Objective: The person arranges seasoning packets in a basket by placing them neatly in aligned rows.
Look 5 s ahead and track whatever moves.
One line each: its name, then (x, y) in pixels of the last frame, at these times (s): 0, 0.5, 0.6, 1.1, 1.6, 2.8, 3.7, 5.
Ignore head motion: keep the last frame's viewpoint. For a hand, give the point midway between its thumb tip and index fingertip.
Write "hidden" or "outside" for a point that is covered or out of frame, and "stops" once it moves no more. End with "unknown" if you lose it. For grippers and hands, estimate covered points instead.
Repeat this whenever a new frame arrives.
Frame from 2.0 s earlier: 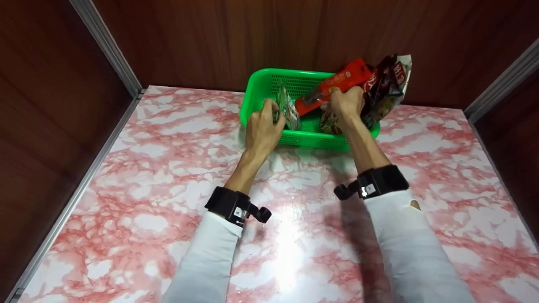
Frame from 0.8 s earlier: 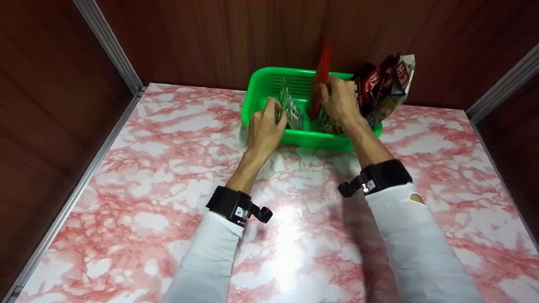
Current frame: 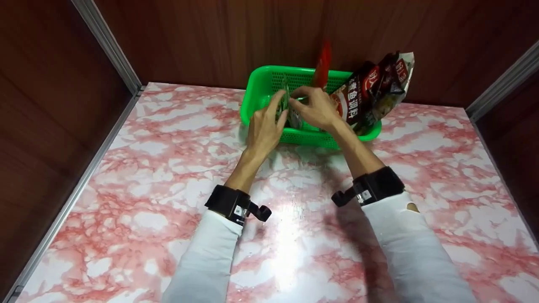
orange and green seasoning packet: (293, 114) (292, 113) (292, 114) (292, 108) (302, 103) (307, 101) (308, 104) (304, 114)
right hand: (294, 96) (292, 97) (291, 98) (301, 104) (317, 97) (317, 103) (320, 101) (305, 89)

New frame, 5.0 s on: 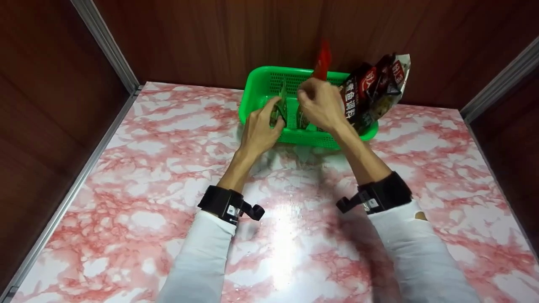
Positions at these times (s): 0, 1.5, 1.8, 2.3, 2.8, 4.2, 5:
orange and green seasoning packet: (302, 114) (298, 114) (297, 114) (297, 110) (301, 112) (310, 108) (313, 103)
green and yellow seasoning packet: (281, 104) (275, 104) (275, 103) (276, 104) (287, 104) (298, 107) (302, 107)
left hand: (286, 104) (281, 105) (281, 106) (281, 105) (288, 105) (302, 111) (306, 118)
right hand: (303, 90) (316, 101) (315, 101) (318, 101) (317, 100) (314, 107) (318, 108)

